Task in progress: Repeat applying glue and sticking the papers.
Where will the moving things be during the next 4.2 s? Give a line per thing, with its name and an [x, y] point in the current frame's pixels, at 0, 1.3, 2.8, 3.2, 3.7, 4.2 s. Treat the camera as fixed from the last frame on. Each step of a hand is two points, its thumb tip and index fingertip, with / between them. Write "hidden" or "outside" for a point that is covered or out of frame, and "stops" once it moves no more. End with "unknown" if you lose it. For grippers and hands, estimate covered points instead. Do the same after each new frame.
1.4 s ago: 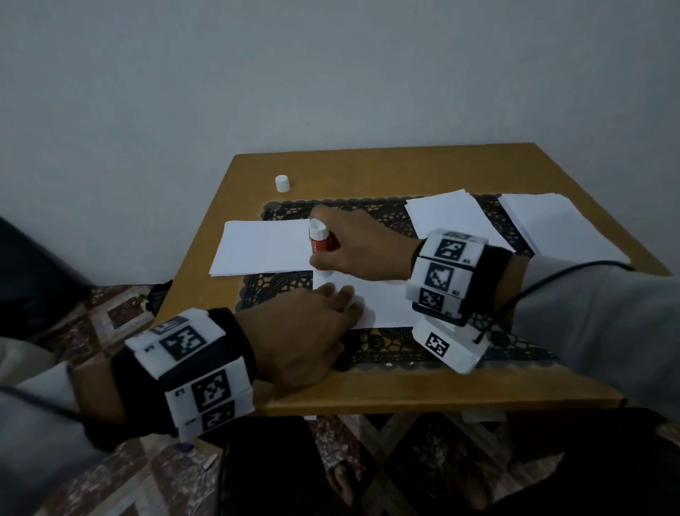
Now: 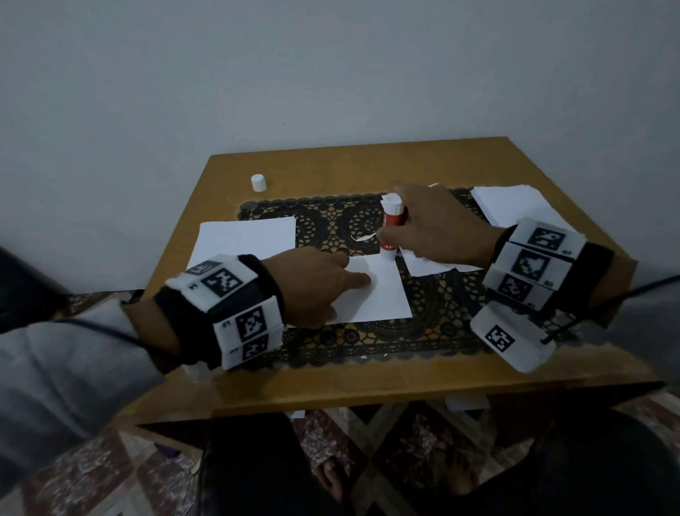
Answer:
red and white glue stick: [391, 222] [447, 250] [364, 243] [384, 295] [431, 274] [421, 247]
white paper sheet: [356, 289] [344, 293] [348, 307] [347, 304] [341, 302] [340, 280]
left hand: [343, 309]/[379, 266] [359, 297]/[351, 256] [348, 306]/[354, 262] [347, 306]/[355, 261] [339, 293]/[338, 241] [318, 275]/[323, 250]
right hand: [378, 231]/[395, 220] [421, 237]/[437, 245] [348, 239]/[366, 238] [365, 294]/[387, 295] [410, 259]/[425, 271] [401, 238]/[420, 243]

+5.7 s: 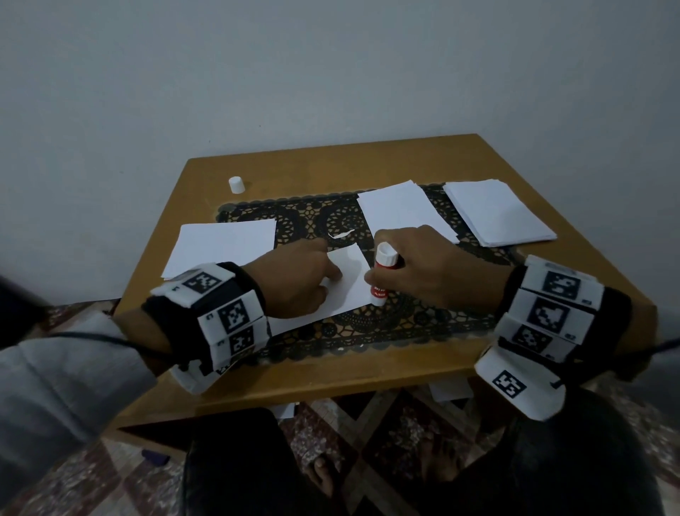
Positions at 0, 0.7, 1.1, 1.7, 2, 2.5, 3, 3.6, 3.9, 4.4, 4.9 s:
red and white glue stick: [382, 273] [428, 144] [424, 155] stops
white paper sheet: [324, 289] [352, 269] [356, 267] [354, 278] [354, 278] [351, 280] [317, 308] [317, 308] [317, 308] [317, 308] hidden
white paper sheet: [497, 212] [497, 212] [497, 212] [497, 212] [482, 208] [496, 209] [490, 150] [330, 248] [314, 268] [319, 280] [320, 283]
left hand: [328, 286]/[347, 272] [349, 295]/[339, 287] [356, 293]/[340, 287] [353, 297]/[343, 283] [351, 297]/[356, 274] [343, 304]/[352, 280] [332, 246]/[346, 226] [269, 244]/[254, 243] [260, 263]/[252, 274] [270, 271]/[260, 290] [272, 278]/[261, 294]
right hand: [365, 275]/[384, 272] [423, 158]/[431, 148] [423, 163]/[433, 156] [481, 249]/[482, 221] [494, 229]/[504, 232] [498, 208]/[525, 217] [508, 133]/[524, 143] [369, 206]/[369, 216] [361, 255]/[367, 249] [362, 264]/[373, 263] [362, 265]/[372, 267]

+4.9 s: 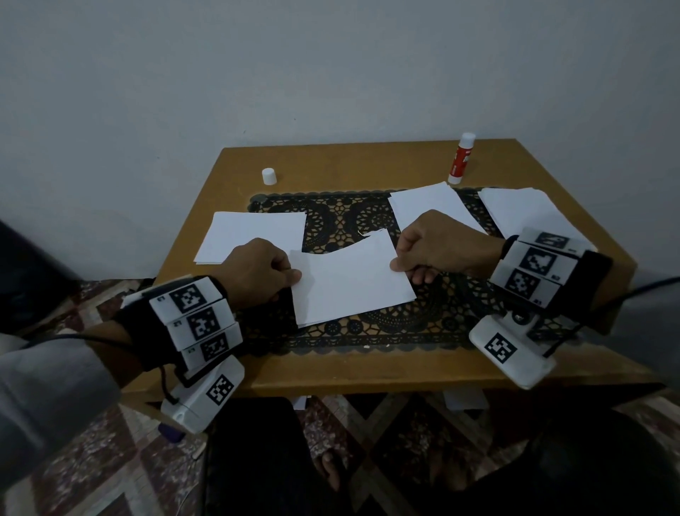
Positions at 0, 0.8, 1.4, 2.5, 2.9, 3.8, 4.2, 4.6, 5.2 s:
white paper sheet: [350, 279] [342, 283] [334, 284] [348, 281] stops
left hand: [301, 270]/[290, 285] [321, 312]/[334, 272] [319, 309]/[330, 270] [323, 296]/[319, 255] [325, 275]/[321, 243] [358, 316]/[337, 266] [362, 363]/[341, 294] [333, 299]/[331, 258] [332, 292]/[326, 252]
right hand: [391, 264]/[402, 267] [360, 308]/[369, 265] [341, 306]/[349, 245] [389, 344]/[386, 313] [390, 347]/[384, 310] [386, 355]/[375, 297] [384, 356]/[377, 301] [386, 354]/[377, 305] [391, 351]/[380, 306]

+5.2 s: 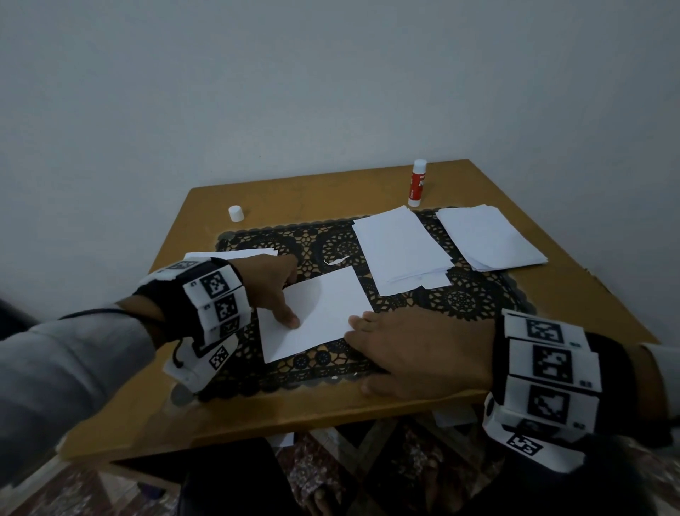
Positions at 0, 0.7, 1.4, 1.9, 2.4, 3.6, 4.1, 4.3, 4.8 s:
white paper sheet: [313, 313] [264, 265] [211, 277] [220, 278] [227, 277] stops
white paper sheet: [401, 247] [401, 247] [401, 247] [401, 247] [401, 247] [415, 236] [421, 243] [423, 243] [418, 242]
left hand: [300, 324]/[293, 284] [247, 241]/[247, 239] [181, 275]/[173, 254] [214, 315]/[209, 270] [244, 287]/[235, 246] [409, 256]/[402, 258] [410, 257]/[401, 258] [413, 260]/[398, 259] [419, 253]/[392, 254]
right hand: [357, 379]/[347, 334] [328, 253]/[336, 262] [272, 264]/[280, 270] [296, 252]/[296, 263] [426, 218]/[431, 225] [430, 211]/[438, 216] stops

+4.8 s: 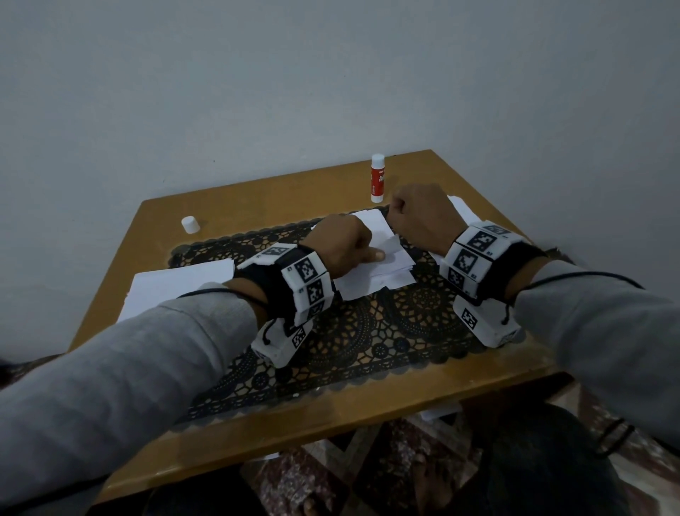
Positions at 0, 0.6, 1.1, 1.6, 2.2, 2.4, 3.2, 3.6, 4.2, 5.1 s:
red and white glue stick: [377, 179] [377, 179] [377, 179] [377, 179] [356, 160] [307, 216] [221, 304] [267, 290] [309, 259] [329, 324]
white paper sheet: [374, 243] [321, 202] [263, 352] [279, 350] [273, 344] [270, 348] [261, 357] [270, 355] [287, 347] [287, 353]
left hand: [380, 252]/[352, 256] [303, 190]/[285, 202] [237, 334]/[241, 303] [258, 332]/[247, 303] [275, 388]/[284, 343] [281, 415]/[286, 359] [284, 430]/[292, 358] [287, 429]/[294, 359] [292, 364]/[311, 313] [298, 355]/[316, 310]
right hand: [392, 210]/[399, 212] [395, 207]/[403, 212] [396, 212]/[402, 221] [389, 193]/[394, 196] [346, 170]/[355, 174] [294, 216]/[313, 217] [214, 324]/[217, 305] [257, 310]/[261, 292] [297, 269]/[306, 255] [314, 339]/[326, 328]

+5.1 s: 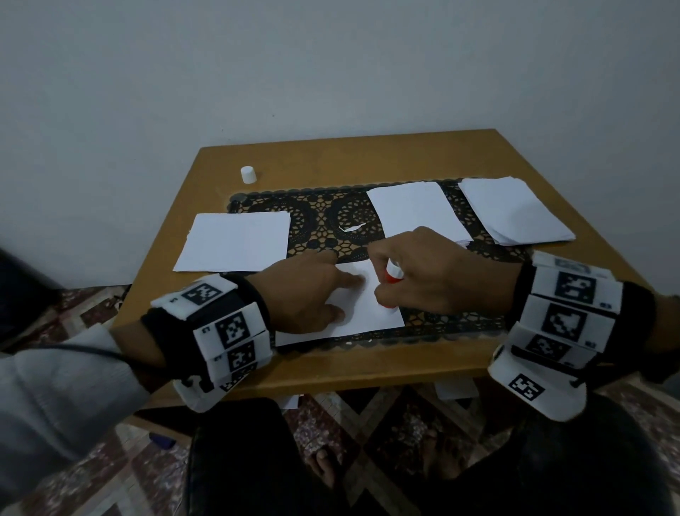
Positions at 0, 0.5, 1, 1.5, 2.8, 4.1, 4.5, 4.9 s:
red and white glue stick: [392, 281] [420, 238] [419, 231] [360, 214] [373, 278] [374, 229] [367, 231] [371, 235]
white paper sheet: [345, 303] [334, 305] [333, 256] [334, 293] [335, 294] [334, 294] [343, 293] [344, 293]
left hand: [352, 308]/[371, 270] [355, 308]/[349, 253] [313, 241]/[319, 203] [329, 283]/[324, 243] [338, 302]/[334, 253] [312, 271]/[302, 236] [352, 302]/[367, 260] [354, 301]/[366, 259]
right hand: [374, 294]/[387, 285] [397, 240]/[416, 237] [395, 229]/[411, 226] [348, 214]/[365, 211] [356, 275]/[373, 273] [357, 221]/[380, 231] [349, 226]/[371, 238] [355, 230]/[373, 241]

